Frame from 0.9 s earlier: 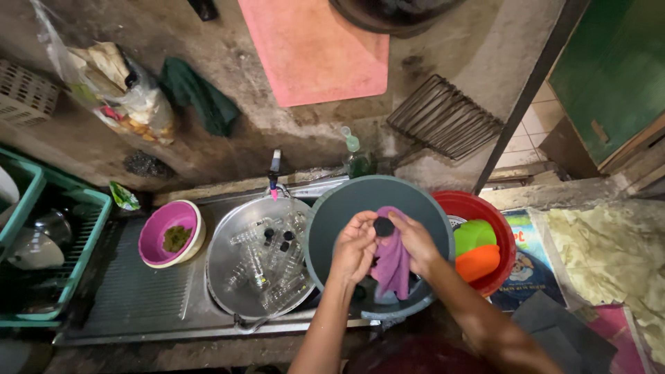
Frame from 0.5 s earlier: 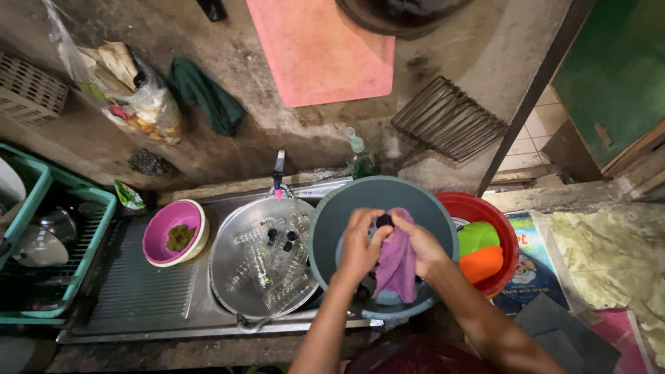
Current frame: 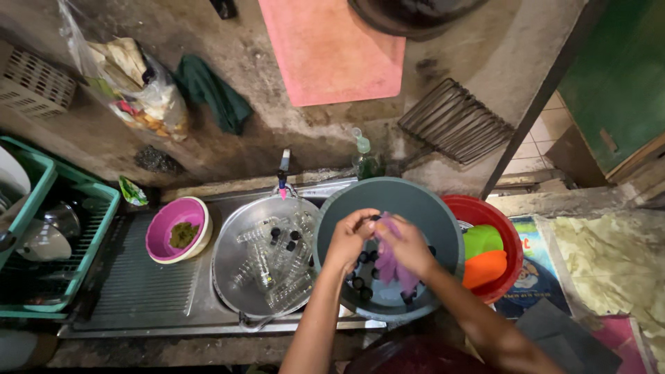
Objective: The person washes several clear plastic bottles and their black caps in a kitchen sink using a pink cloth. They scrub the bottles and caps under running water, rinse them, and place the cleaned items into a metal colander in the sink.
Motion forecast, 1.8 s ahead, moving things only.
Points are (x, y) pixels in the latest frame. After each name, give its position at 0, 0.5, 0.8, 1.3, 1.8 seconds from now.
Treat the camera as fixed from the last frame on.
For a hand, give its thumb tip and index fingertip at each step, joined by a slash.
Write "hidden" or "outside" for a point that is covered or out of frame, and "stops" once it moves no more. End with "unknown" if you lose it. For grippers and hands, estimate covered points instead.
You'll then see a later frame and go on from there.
pink cloth: (395, 260) (398, 236) (375, 261) (383, 255) (407, 253)
black bottle cap: (375, 219) (364, 224) (324, 226) (277, 267) (282, 248)
left hand: (375, 223)/(378, 214) (367, 222)/(370, 216) (334, 231)/(330, 220) (286, 266)/(280, 260) (380, 276)/(395, 252)
right hand: (378, 226)/(372, 226) (383, 243)/(366, 230) (371, 234)/(368, 223) (377, 226)/(373, 221) (406, 221)/(401, 216)

